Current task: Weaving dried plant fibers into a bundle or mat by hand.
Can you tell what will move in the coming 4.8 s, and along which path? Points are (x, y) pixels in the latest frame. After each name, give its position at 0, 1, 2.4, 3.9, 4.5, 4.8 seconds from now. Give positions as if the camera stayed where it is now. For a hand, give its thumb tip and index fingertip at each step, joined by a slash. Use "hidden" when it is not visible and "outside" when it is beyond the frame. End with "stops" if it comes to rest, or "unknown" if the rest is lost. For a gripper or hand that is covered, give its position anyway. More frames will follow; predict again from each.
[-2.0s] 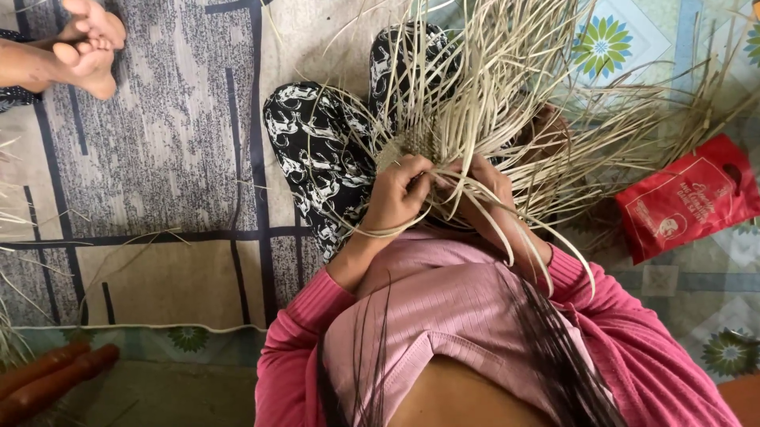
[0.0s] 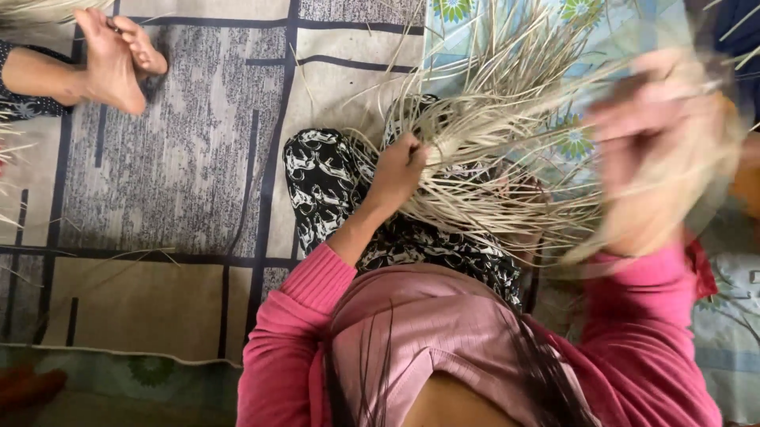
partly woven piece of dried plant fibers: (457, 145) (461, 158) (419, 143) (384, 150) (413, 154) (397, 151)
left hand: (424, 154)/(421, 163) (435, 163)/(428, 160) (380, 122)/(382, 111) (382, 169)/(367, 157) (405, 150)/(395, 141) (322, 192)/(327, 179)
right hand: (649, 114)/(639, 127) (422, 237)/(440, 181) (430, 192)/(399, 163) (383, 169)/(382, 164) (289, 265)/(285, 266) (339, 193)/(312, 192)

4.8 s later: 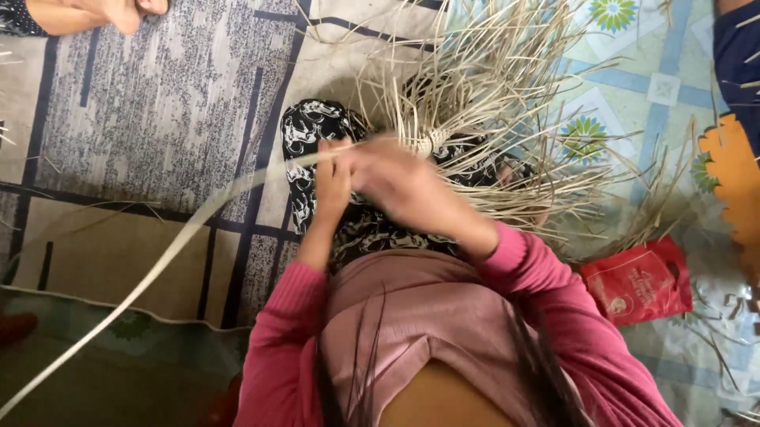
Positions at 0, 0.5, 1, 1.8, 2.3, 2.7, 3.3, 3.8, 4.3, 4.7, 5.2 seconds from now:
partly woven piece of dried plant fibers: (430, 133) (419, 132) (422, 129) (416, 148) (418, 149) (417, 152) (422, 157) (420, 158) (423, 155) stops
left hand: (327, 168)/(332, 155) (399, 134)/(394, 103) (398, 149)/(401, 148) (224, 195)/(213, 191) (388, 149)/(383, 152) (386, 163)/(387, 164) (394, 158)/(397, 162) (397, 168)/(397, 170) (409, 172)/(406, 173) (414, 177)/(408, 177) (416, 175)/(404, 171)
right hand: (360, 170)/(334, 163) (422, 128)/(418, 134) (415, 147)/(413, 145) (419, 151)/(420, 135) (425, 168)/(426, 167) (412, 201)/(414, 202) (418, 207)/(415, 204) (436, 179)/(433, 178) (436, 166)/(447, 171) (416, 188)/(428, 188) (460, 176)/(455, 161)

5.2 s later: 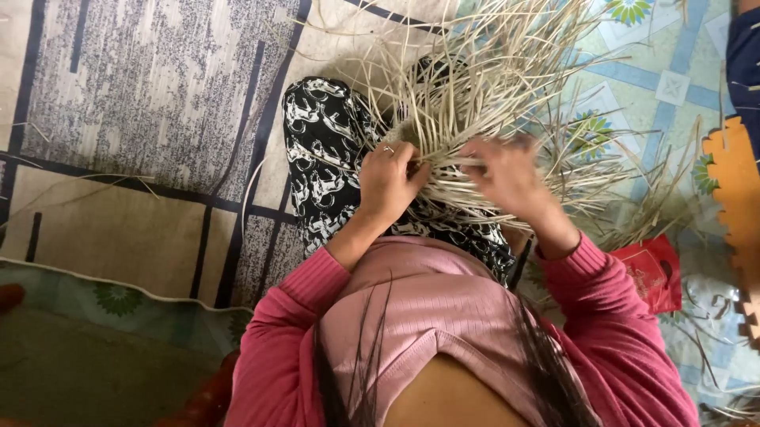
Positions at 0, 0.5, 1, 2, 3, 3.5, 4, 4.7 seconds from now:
left hand: (427, 162)/(415, 158) (430, 158)/(414, 161) (412, 167)/(413, 172) (407, 164)/(407, 165) (397, 170)/(406, 171) (414, 167)/(414, 168) (408, 168)/(416, 168) (406, 169)/(409, 164)
right hand: (473, 166)/(469, 150) (449, 172)/(456, 160) (420, 167)/(418, 159) (415, 173)/(412, 170) (414, 173)/(413, 172) (416, 168)/(411, 167) (413, 165)/(413, 152) (416, 175)/(410, 174)

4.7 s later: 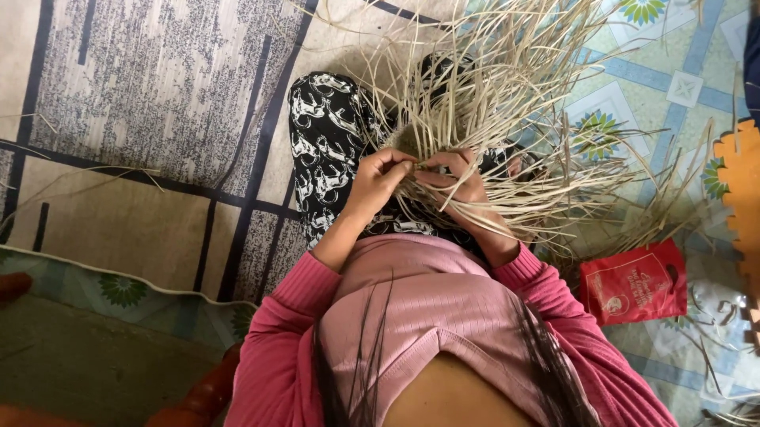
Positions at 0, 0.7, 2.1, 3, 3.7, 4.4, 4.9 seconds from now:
partly woven piece of dried plant fibers: (437, 138) (431, 135) (433, 142) (438, 141) (441, 144) (446, 155) (454, 149)
left hand: (411, 169)/(415, 164) (421, 172)/(429, 168) (429, 167)/(430, 165) (437, 175)/(435, 169) (432, 159)/(436, 162) (441, 167)/(442, 170) (456, 165)/(453, 180)
right hand: (422, 176)/(415, 174) (425, 155)/(427, 150) (442, 165)/(437, 158) (441, 168)/(442, 162) (437, 173)/(440, 159) outside (497, 175)/(487, 171)

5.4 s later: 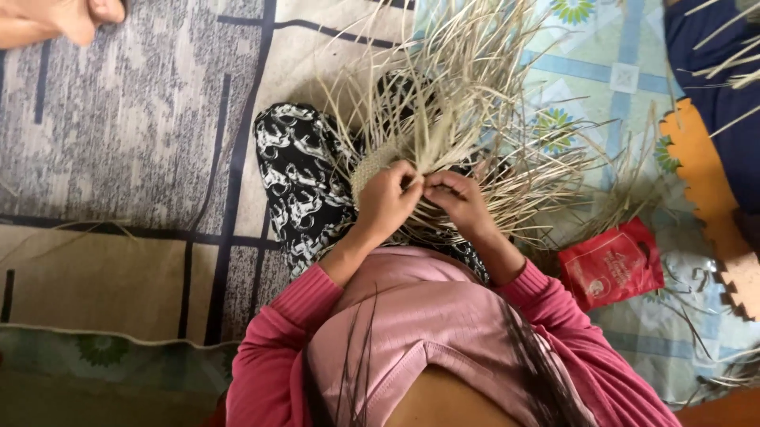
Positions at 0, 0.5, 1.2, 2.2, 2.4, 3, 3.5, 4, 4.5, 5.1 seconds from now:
partly woven piece of dried plant fibers: (416, 159) (414, 159) (402, 153) (390, 165) (397, 160) (399, 147) (389, 161) (387, 172) (387, 168) (400, 158)
left hand: (422, 183)/(415, 181) (412, 169)/(403, 171) (405, 171)/(398, 167) (121, 159)/(160, 158) (134, 225)/(107, 245) (386, 173)/(386, 164) (382, 177)/(384, 170) (335, 195)/(340, 179) (136, 230)/(132, 232) (383, 167)/(376, 170)
right hand: (421, 192)/(421, 188) (494, 201)/(494, 194) (408, 177)/(403, 171) (400, 174)/(392, 163) (412, 171)/(410, 154) (402, 169)/(395, 164) (406, 177)/(392, 170) (392, 176)/(389, 177) (402, 172)/(397, 165) (404, 191)/(407, 176)

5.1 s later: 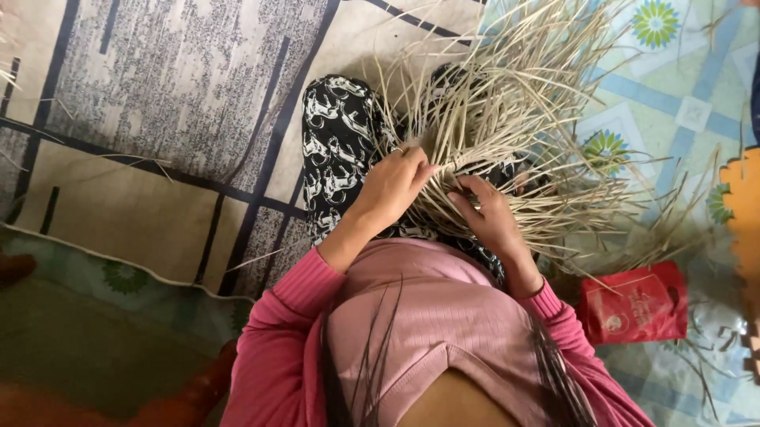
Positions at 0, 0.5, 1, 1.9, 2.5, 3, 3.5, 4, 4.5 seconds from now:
partly woven piece of dried plant fibers: (451, 164) (448, 164) (442, 161) (452, 162) (437, 159) (435, 156) (439, 163) (443, 161) (468, 166)
left hand: (431, 168)/(422, 170) (434, 178)/(430, 178) (437, 190)/(438, 187) (452, 184)/(437, 181) (427, 187)/(424, 186) (419, 189)/(421, 187) (420, 188)/(424, 189) (424, 186)/(427, 187) (451, 202)/(447, 203)
right hand: (448, 197)/(454, 183) (446, 195)/(446, 201) (441, 197)/(444, 199) (484, 262)/(474, 246) (433, 190)/(438, 180) (425, 184)/(426, 175) (429, 208)/(424, 204) (441, 201)/(432, 191) (457, 196)/(452, 194)

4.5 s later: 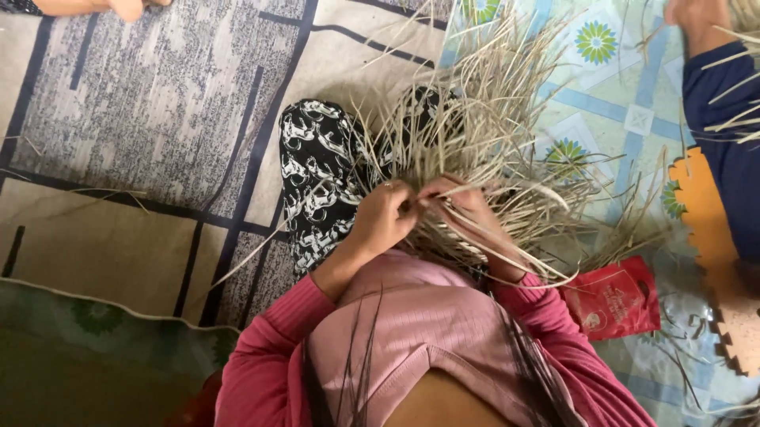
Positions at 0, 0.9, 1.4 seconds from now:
partly woven piece of dried plant fibers: (432, 171) (415, 187) (407, 184)
left hand: (421, 206)/(418, 207) (394, 199)/(388, 202) (401, 206)/(407, 203)
right hand: (426, 199)/(420, 198) (408, 206)/(404, 209) (404, 205)/(406, 204)

